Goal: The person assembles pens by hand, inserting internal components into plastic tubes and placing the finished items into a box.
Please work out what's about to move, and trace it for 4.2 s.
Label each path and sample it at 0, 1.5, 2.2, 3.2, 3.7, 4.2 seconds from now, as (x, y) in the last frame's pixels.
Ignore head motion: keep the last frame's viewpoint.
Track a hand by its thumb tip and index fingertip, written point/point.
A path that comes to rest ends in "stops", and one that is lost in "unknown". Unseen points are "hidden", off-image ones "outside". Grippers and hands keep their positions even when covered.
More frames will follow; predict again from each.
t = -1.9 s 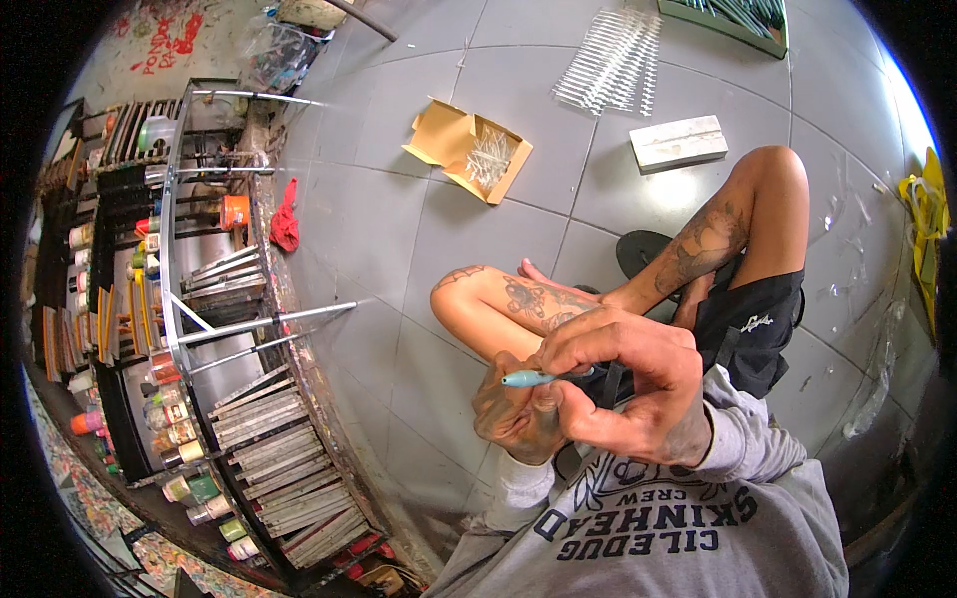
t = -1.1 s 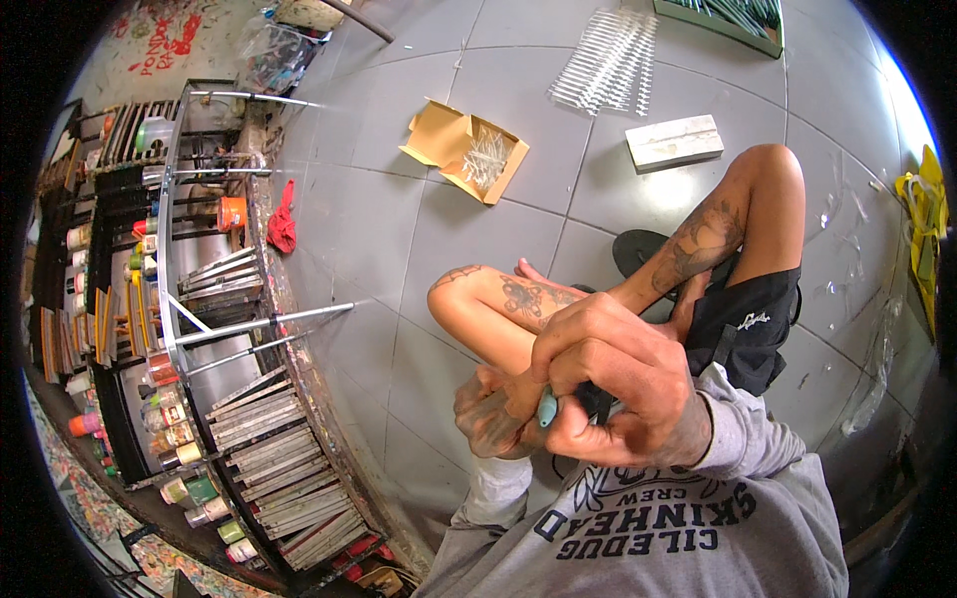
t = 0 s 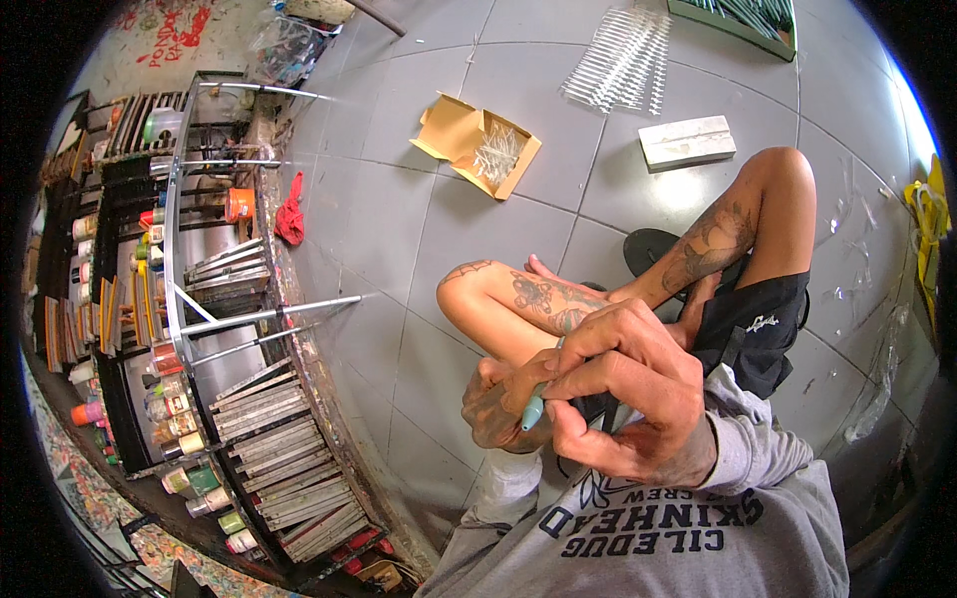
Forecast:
teal pen: (546, 380) (535, 372) (541, 332) (579, 305) (579, 313) (581, 317)
left hand: (562, 379)/(547, 362) (572, 372)/(549, 353) (547, 352)/(514, 322) (577, 383)/(594, 381) (574, 396)/(591, 410) (575, 400)/(593, 415)
right hand: (562, 409)/(560, 388) (568, 412)/(563, 397) (573, 377)/(573, 362) (589, 368)/(602, 347) (593, 362)/(604, 344) (594, 357)/(601, 335)

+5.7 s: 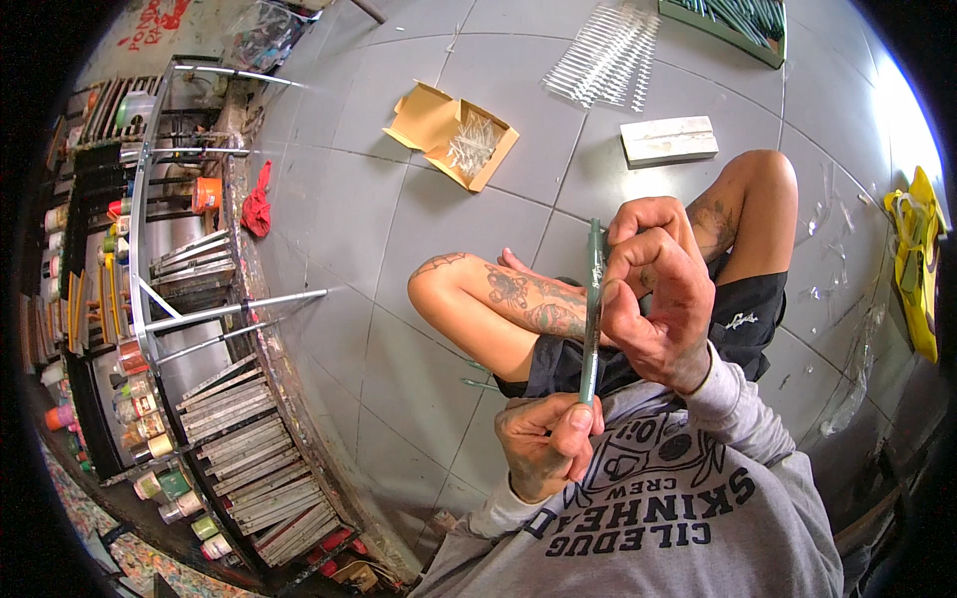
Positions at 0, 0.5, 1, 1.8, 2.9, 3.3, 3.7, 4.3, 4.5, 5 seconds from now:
teal pen: (594, 321) (597, 322) (591, 321) (595, 326) (605, 332) (612, 335) stops
clear plastic film strip: hidden hidden hidden (605, 238) (618, 220) (622, 214) (621, 209) (624, 203) stops
left hand: (581, 406)/(599, 420) (583, 404)/(599, 421) (580, 407)/(596, 425) (583, 417)/(601, 429) (588, 416)/(602, 438) (592, 427)/(609, 443) (590, 430)/(608, 444) (590, 437)/(606, 452) stops
right hand: (613, 295)/(619, 277) (621, 278)/(627, 259) (612, 262)/(618, 244) (613, 242)/(625, 224) (631, 212)/(640, 196) (637, 199)/(642, 184) (639, 193)/(641, 180) (636, 179)/(646, 165) stops

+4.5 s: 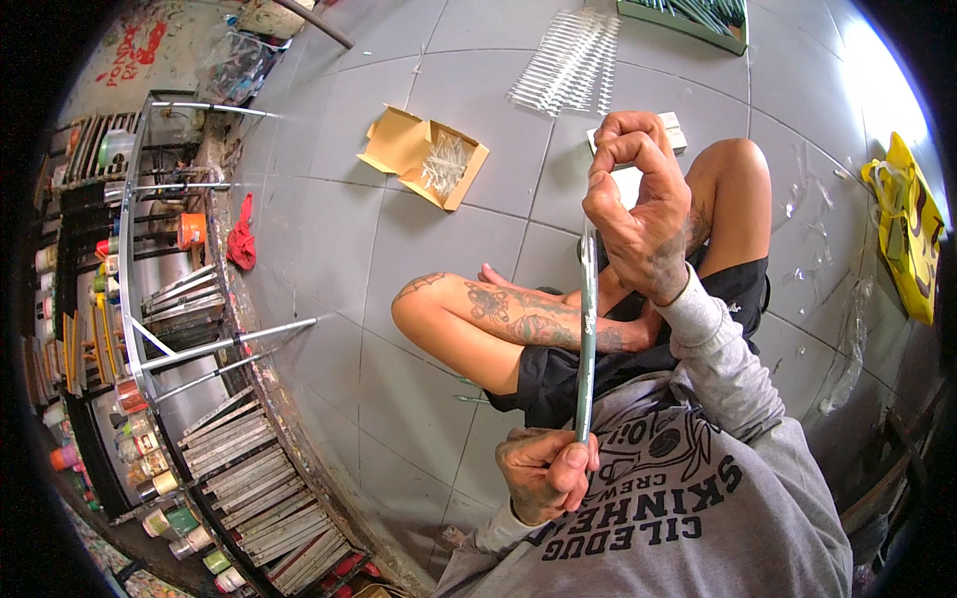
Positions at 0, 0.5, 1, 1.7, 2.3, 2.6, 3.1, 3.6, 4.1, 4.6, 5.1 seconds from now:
teal pen: (589, 345) (589, 348) (591, 349) (593, 350) (594, 350) (597, 349) (598, 351) (565, 358) (461, 408) (497, 389) hidden
clear plastic film strip: (586, 211) (587, 209) (589, 207) (591, 206) (591, 203) (592, 201) (627, 179) (653, 163) (849, 259) hidden hidden
left hand: (576, 442)/(595, 457) (576, 448)/(593, 461) (576, 442)/(590, 462) (575, 447)/(590, 465) (577, 446)/(591, 464) (580, 446)/(590, 467) (581, 444)/(589, 468) (556, 437)/(576, 442) (480, 420)/(489, 414) (506, 410)/(522, 401) (481, 406)/(502, 420)

